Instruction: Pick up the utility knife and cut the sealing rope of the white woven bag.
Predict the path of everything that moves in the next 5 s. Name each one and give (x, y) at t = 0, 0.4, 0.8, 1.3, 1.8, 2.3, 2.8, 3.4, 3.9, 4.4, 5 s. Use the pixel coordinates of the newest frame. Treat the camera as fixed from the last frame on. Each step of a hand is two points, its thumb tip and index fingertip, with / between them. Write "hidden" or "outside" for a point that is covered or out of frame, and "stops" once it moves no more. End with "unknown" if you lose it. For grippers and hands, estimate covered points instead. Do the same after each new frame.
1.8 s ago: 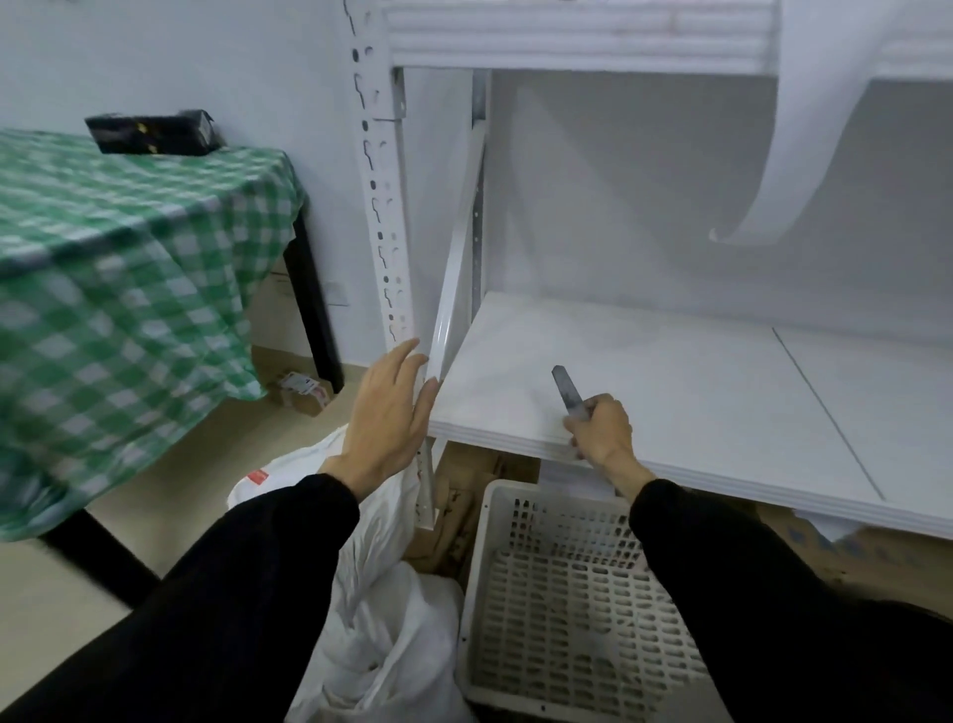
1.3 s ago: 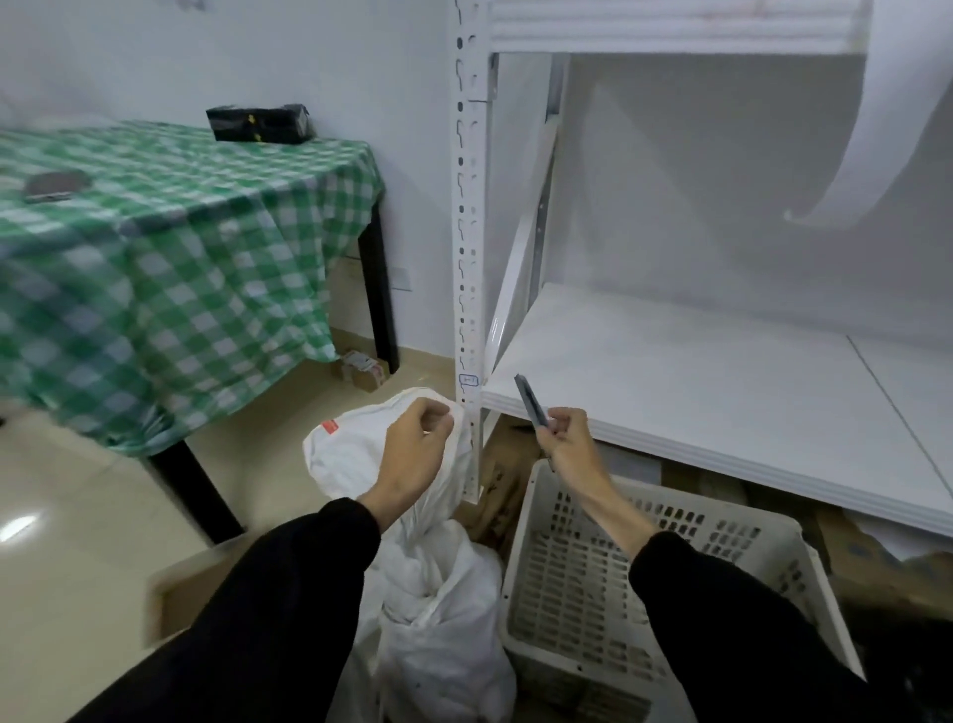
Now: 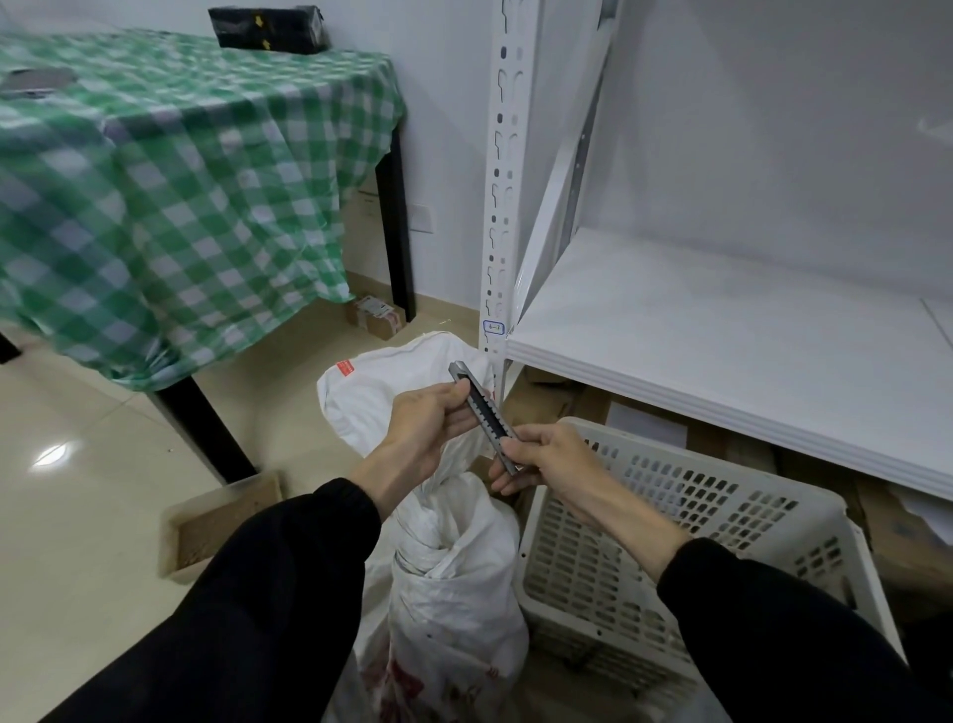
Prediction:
grey utility knife: (485, 417) (485, 421) (481, 419) (475, 417) (477, 418) (473, 417) (479, 418) (491, 421) (493, 427) (521, 429) (511, 448)
white woven bag: (439, 537) (439, 537) (439, 537) (439, 537) (439, 537) (439, 537) (439, 537) (439, 537) (439, 537) (439, 537) (429, 554)
left hand: (468, 387)/(482, 390) (467, 391)/(478, 395) (462, 391)/(475, 395) (454, 388)/(466, 393) (454, 393)/(466, 398) (447, 391)/(458, 395) (455, 392)/(465, 397) (469, 398)/(480, 401) (474, 398)/(485, 402) (436, 393)/(448, 406) (435, 488)/(426, 497)
right hand: (500, 444)/(491, 453) (497, 444)/(488, 456) (496, 441)/(485, 449) (488, 438)/(473, 448) (486, 434)/(475, 449) (489, 429)/(477, 444) (491, 429)/(484, 449) (493, 424)/(493, 448) (492, 422)/(496, 455) (513, 405)/(501, 437) (486, 450)/(502, 469)

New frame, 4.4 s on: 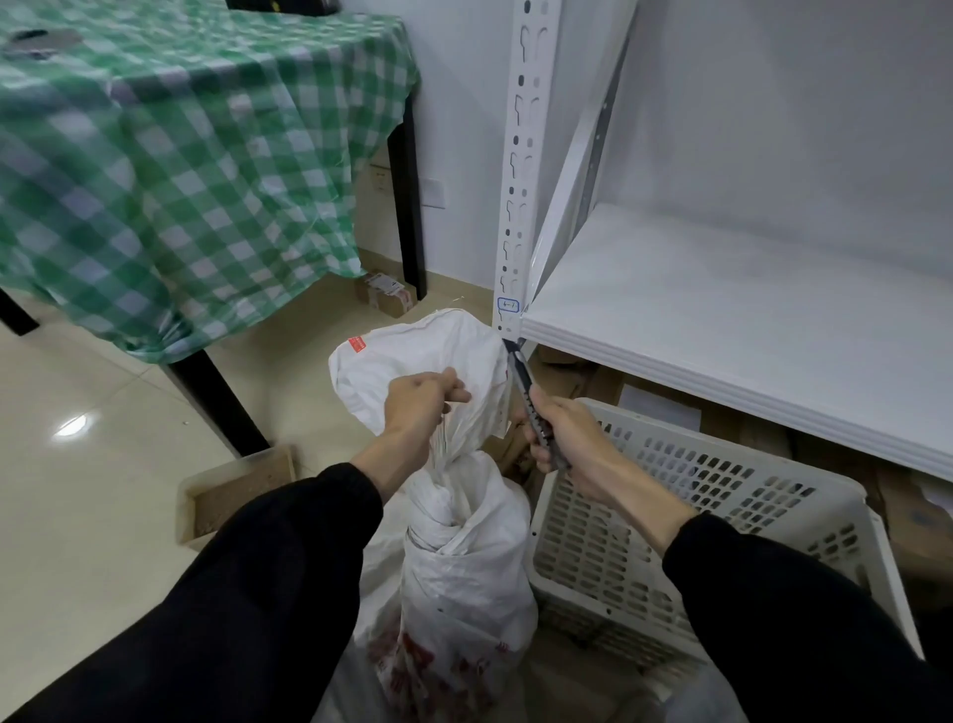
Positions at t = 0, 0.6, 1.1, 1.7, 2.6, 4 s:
grey utility knife: (536, 408) (525, 428) (519, 421) (514, 458) (511, 459) (519, 455)
white woven bag: (451, 522) (436, 534) (437, 505) (428, 505) stops
left hand: (449, 370)/(462, 384) (447, 466)/(438, 475) (430, 398)/(443, 424) (405, 388)/(439, 422) (438, 425)/(437, 420) (449, 425)/(438, 418)
right hand: (528, 384)/(515, 416) (499, 429)/(515, 448) (499, 410)/(502, 432) (489, 437)/(484, 471) (486, 443)/(486, 474) (499, 445)/(506, 473)

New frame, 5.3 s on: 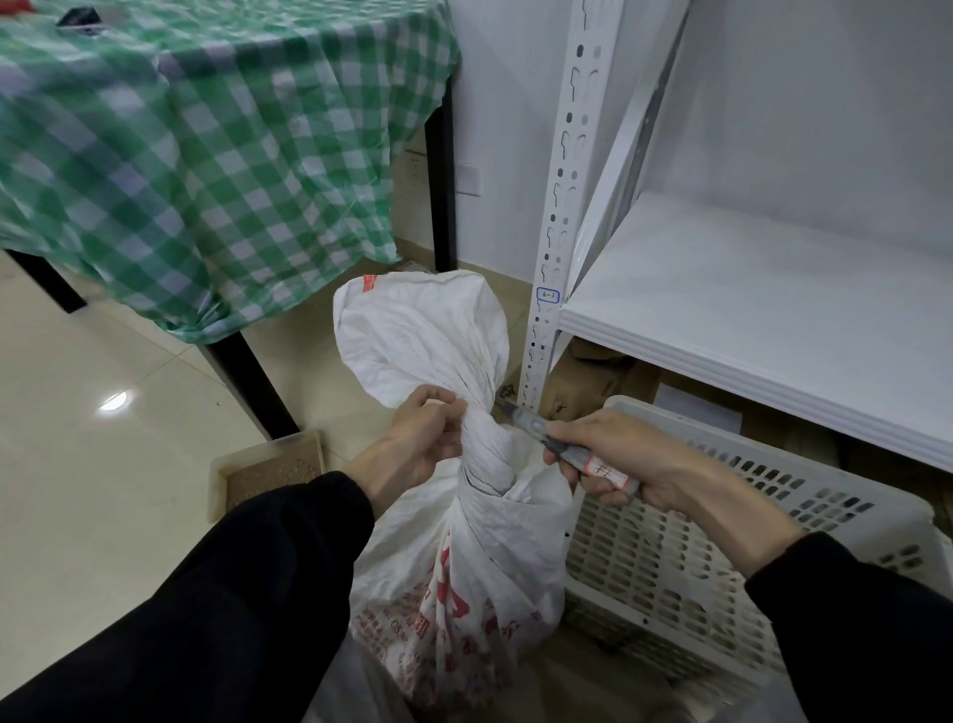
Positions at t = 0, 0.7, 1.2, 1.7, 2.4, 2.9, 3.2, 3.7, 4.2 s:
grey utility knife: (570, 450) (539, 401) (536, 406) (535, 404) (540, 419) (544, 422) (543, 421) (561, 408) (570, 480)
thin sealing rope: hidden (497, 412) (499, 419) (502, 420) (514, 429) (513, 426) (511, 424) (505, 420) (502, 414)
left hand: (465, 413)/(455, 403) (507, 433)/(497, 408) (504, 437)/(507, 408) (519, 436)/(513, 416) (525, 440)/(523, 412) (519, 434)/(524, 414) (512, 434)/(522, 414) (502, 427)/(515, 427) (493, 415)/(505, 404)
right hand: (543, 427)/(549, 459) (511, 412)/(511, 416) (508, 425)/(513, 431) (513, 418)/(522, 432) (515, 424)/(523, 438) (520, 430)/(526, 441) (516, 427)/(520, 441) (540, 394)/(529, 425) (548, 463)/(542, 490)

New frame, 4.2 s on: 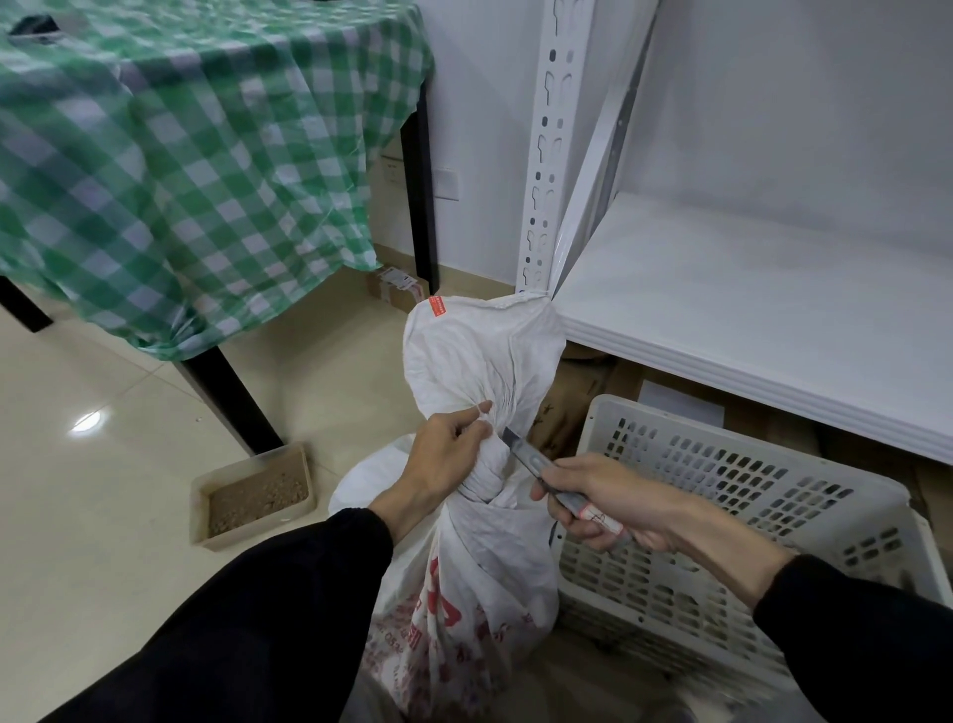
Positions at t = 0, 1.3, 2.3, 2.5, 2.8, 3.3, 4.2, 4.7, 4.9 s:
grey utility knife: (561, 484) (532, 475) (553, 455) (545, 455) (533, 453) (530, 451) (537, 452) (541, 452) (546, 457)
thin sealing rope: (490, 420) (486, 417) (489, 417) (485, 414) (472, 410) (482, 416) hidden hidden hidden
left hand: (482, 422)/(493, 410) (480, 420)/(492, 436) (488, 426)/(487, 441) (488, 422)/(492, 426) (484, 402)/(477, 410) (472, 417)/(475, 421) (451, 444)/(469, 426) (456, 439)/(471, 430) (458, 434)/(470, 428)
right hand: (539, 469)/(534, 496) (523, 465)/(517, 485) (553, 455)/(554, 479) (543, 445)/(544, 475) (538, 454)/(537, 480) (531, 443)/(533, 467) (540, 456)/(532, 480) (544, 456)/(540, 473) (540, 452)/(542, 469)

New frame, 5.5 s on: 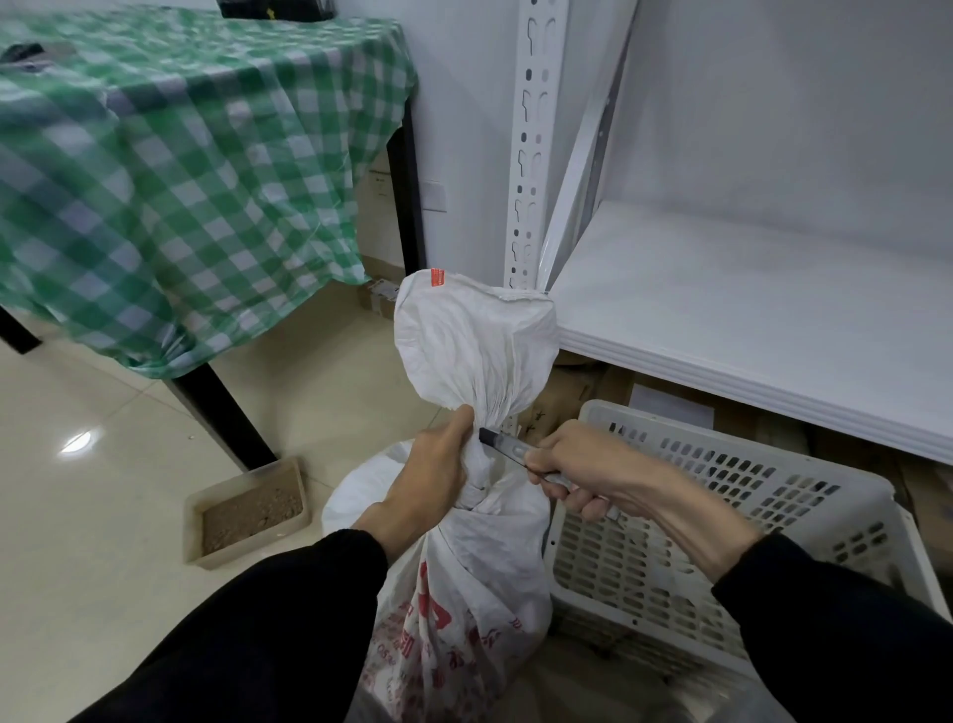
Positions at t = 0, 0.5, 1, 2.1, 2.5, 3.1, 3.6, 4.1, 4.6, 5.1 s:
grey utility knife: (536, 462) (539, 467) (534, 463) (628, 391) (556, 417) (508, 407) (506, 412) (525, 411) (542, 397) (567, 404)
thin sealing rope: hidden hidden hidden hidden hidden hidden hidden (470, 419) (506, 439) (525, 445)
left hand: (448, 450)/(459, 439) (447, 451)/(459, 439) (450, 456)/(461, 443) (418, 440)/(424, 430) (456, 444)/(456, 440) (468, 419)/(465, 430) (475, 420)/(474, 429) (473, 413)/(469, 426) (477, 413)/(465, 417) (478, 426)/(483, 438)
right hand: (530, 462)/(540, 478) (528, 466)/(534, 480) (526, 466)/(532, 480) (596, 397)/(603, 426) (541, 425)/(541, 438) (492, 425)/(493, 438) (493, 422)/(510, 439) (510, 419)/(513, 432) (519, 417)/(521, 421) (543, 429)/(552, 425)

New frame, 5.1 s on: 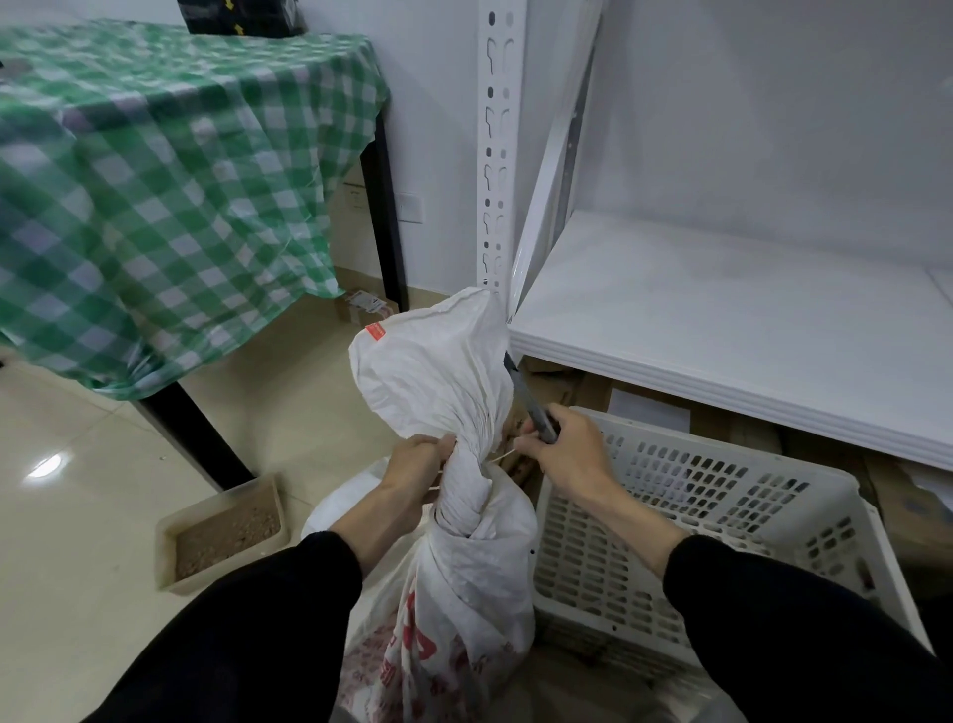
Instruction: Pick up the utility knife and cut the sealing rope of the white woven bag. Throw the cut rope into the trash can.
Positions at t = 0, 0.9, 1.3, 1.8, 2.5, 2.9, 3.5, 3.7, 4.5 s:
grey utility knife: (538, 414) (581, 397) (662, 435) (655, 620) outside outside outside stops
white woven bag: (447, 532) (436, 502) stops
thin sealing rope: (499, 456) (533, 424) (560, 445) (559, 552) (558, 596) (567, 590) (604, 634) (609, 627) (664, 605)
left hand: (452, 438)/(457, 450) (511, 428)/(509, 446) (547, 448)/(552, 471) (555, 557)/(564, 569) (560, 583)/(561, 588) (569, 578)/(570, 581) (605, 623)/(613, 643) (608, 615)/(615, 637) (648, 588)/(652, 597)
right hand: (516, 440)/(524, 435) (552, 408)/(560, 414) (640, 431)/(642, 434) (633, 644)/(646, 634) outside outside (605, 677)/(587, 676) (616, 644)/(602, 637) (684, 610)/(690, 615)

